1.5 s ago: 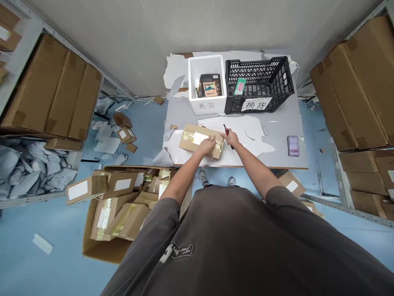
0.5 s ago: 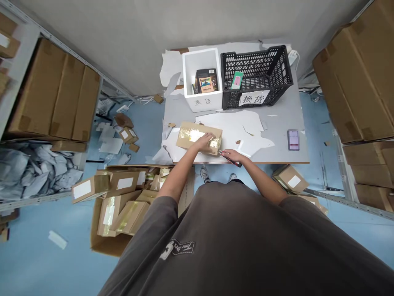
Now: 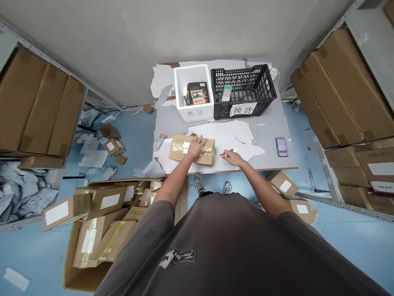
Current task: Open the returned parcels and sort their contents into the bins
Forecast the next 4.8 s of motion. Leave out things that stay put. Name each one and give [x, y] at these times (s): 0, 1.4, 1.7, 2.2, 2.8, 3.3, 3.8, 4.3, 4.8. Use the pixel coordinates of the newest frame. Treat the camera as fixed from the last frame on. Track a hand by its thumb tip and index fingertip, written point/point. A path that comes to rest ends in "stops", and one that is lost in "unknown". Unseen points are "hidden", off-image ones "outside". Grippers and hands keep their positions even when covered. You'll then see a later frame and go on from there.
red and black utility knife: [228, 157] [222, 162] [212, 138] [207, 132] [208, 133] [219, 148] [222, 152] [221, 160] [225, 157]
left hand: [207, 153]/[207, 139] [197, 154]/[193, 140] [184, 156]/[176, 148] [190, 165]/[195, 155] [197, 164]/[197, 149] [203, 164]/[200, 146] [202, 165]/[200, 149] [201, 165]/[199, 148] [199, 152]/[197, 140]
right hand: [221, 156]/[223, 158] [212, 161]/[216, 158] [203, 144]/[211, 139] [198, 137]/[206, 133] [203, 143]/[209, 134] [209, 143]/[214, 147] [211, 152]/[216, 153] [208, 157]/[214, 158] [216, 152]/[219, 155]

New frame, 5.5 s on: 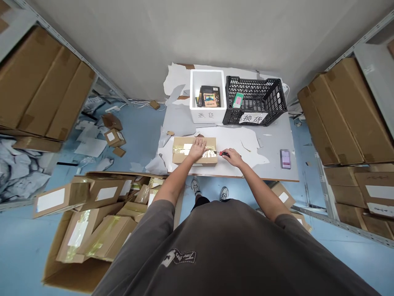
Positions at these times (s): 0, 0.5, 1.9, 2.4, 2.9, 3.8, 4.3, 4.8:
taped cardboard parcel: [195, 150] [195, 151] [194, 151] [195, 153] [196, 152] [205, 152] [204, 147] [204, 146]
red and black utility knife: [227, 155] [226, 151] [228, 154] [241, 147] [234, 151] [221, 159] [217, 155] [226, 156]
left hand: [209, 150]/[206, 141] [208, 151]/[206, 144] [208, 149]/[207, 146] [208, 149]/[206, 147] [201, 154]/[197, 143] [203, 162]/[191, 146] [199, 158]/[192, 152] unknown
right hand: [223, 155]/[222, 153] [222, 153]/[220, 151] [225, 155]/[224, 153] [235, 148]/[234, 147] unknown

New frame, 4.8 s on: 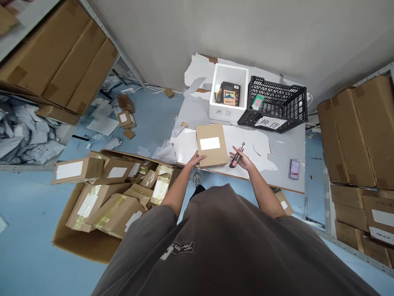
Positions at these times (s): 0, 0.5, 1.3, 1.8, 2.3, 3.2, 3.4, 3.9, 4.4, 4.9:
taped cardboard parcel: [217, 143] [217, 142] [214, 146] [215, 148] [217, 147] [217, 146] [214, 141] [209, 148] stops
red and black utility knife: [237, 156] [227, 162] [214, 131] [214, 134] hidden hidden [237, 146] [238, 157] [237, 168] [243, 170]
right hand: [235, 150]/[231, 147] [227, 154]/[219, 151] [212, 131]/[212, 133] [211, 134]/[213, 134] [213, 152]/[217, 149] unknown

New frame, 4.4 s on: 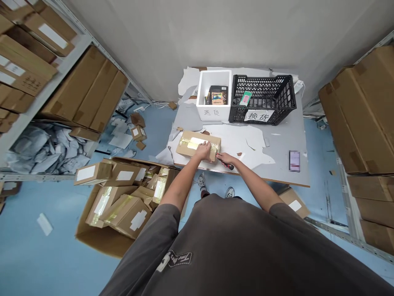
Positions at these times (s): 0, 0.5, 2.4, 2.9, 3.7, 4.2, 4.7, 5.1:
red and black utility knife: [226, 163] [231, 163] hidden [226, 146] [223, 161] [227, 139] [229, 159] [228, 165]
left hand: [210, 164]/[212, 145] [210, 152]/[211, 136] [212, 151]/[210, 142] [194, 149]/[189, 139] [198, 160]/[205, 159] [207, 161]/[212, 149] [211, 163]/[214, 146] [212, 163]/[215, 145]
right hand: [216, 156]/[220, 160] [226, 154]/[227, 161] unknown

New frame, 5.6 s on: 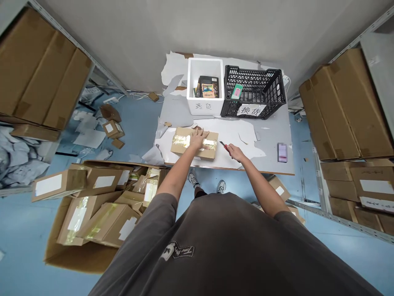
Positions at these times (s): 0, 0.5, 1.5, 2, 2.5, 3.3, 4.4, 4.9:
taped cardboard parcel: [195, 142] [194, 143] [196, 147] [197, 148] [199, 146] [187, 144] [190, 145] [186, 150]
red and black utility knife: [229, 150] [226, 152] [225, 148] [240, 146] [241, 151] stops
left hand: [210, 150]/[209, 132] [209, 148]/[208, 131] [212, 147]/[209, 137] [210, 149]/[209, 138] [212, 147]/[207, 137] [188, 145]/[177, 139] [185, 152]/[185, 154] [188, 176]/[186, 163]
right hand: [226, 146]/[228, 151] [223, 153]/[225, 154] [221, 149]/[223, 148] [239, 142]/[241, 147] [245, 146]/[243, 149] [206, 136]/[211, 133] [212, 146]/[219, 137] [208, 146]/[214, 140]

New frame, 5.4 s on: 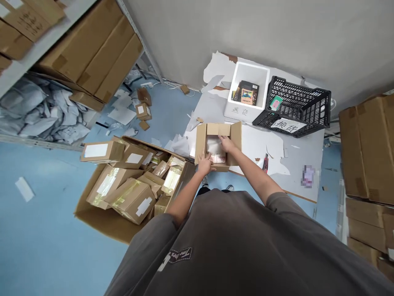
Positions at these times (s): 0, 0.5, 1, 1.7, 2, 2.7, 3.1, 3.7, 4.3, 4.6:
taped cardboard parcel: [217, 146] [219, 145] [218, 144] [220, 143] [218, 144] [210, 141] [212, 137] stops
cream and red printed product pack: [216, 155] [216, 155] [216, 155] [218, 153] [217, 151] [236, 134] [266, 138] [261, 139] [273, 135] [271, 132]
white packing wrap: [215, 146] [215, 146] [217, 139] [219, 144] [218, 144] [259, 129] [275, 144] hidden hidden hidden
left hand: [216, 171]/[213, 167] [217, 169]/[216, 167] [217, 169]/[216, 166] [217, 169]/[215, 166] [216, 168]/[213, 165] [217, 151]/[215, 148] [260, 138]/[253, 135] [255, 139]/[250, 135] [252, 143]/[256, 124] [252, 138]/[251, 122]
right hand: [219, 146]/[216, 138] [218, 132]/[217, 120] [212, 154]/[212, 140] [213, 155]/[214, 141] [215, 152]/[215, 142] [247, 135]/[252, 130] [272, 147]/[267, 143] [268, 143]/[264, 139] [276, 144]/[274, 133] [275, 142]/[274, 130]

